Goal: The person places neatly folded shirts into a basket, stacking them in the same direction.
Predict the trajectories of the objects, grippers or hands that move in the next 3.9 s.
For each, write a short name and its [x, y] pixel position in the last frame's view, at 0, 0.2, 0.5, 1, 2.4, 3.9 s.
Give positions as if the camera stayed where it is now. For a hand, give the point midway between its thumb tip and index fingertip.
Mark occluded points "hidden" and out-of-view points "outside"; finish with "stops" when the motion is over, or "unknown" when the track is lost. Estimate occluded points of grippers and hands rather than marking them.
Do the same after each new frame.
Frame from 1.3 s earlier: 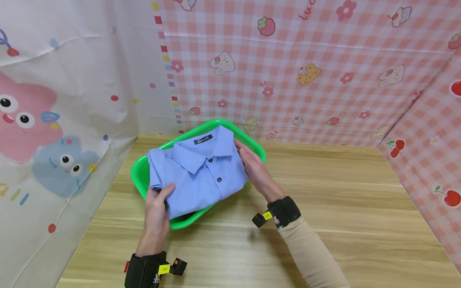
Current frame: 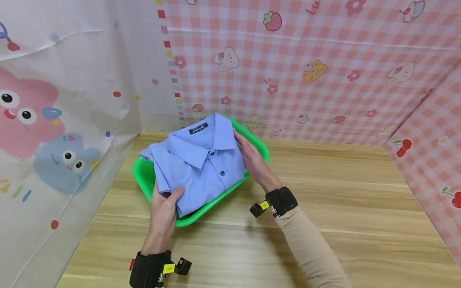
folded light blue collared shirt: [199, 164] [198, 164] [198, 164] [198, 167] [194, 172] [194, 172]
left hand: [178, 174] [178, 174] [178, 172] [178, 175] [159, 177] [183, 180]
right hand: [236, 134] [234, 134] [233, 133] [230, 137] [234, 146] [248, 161]

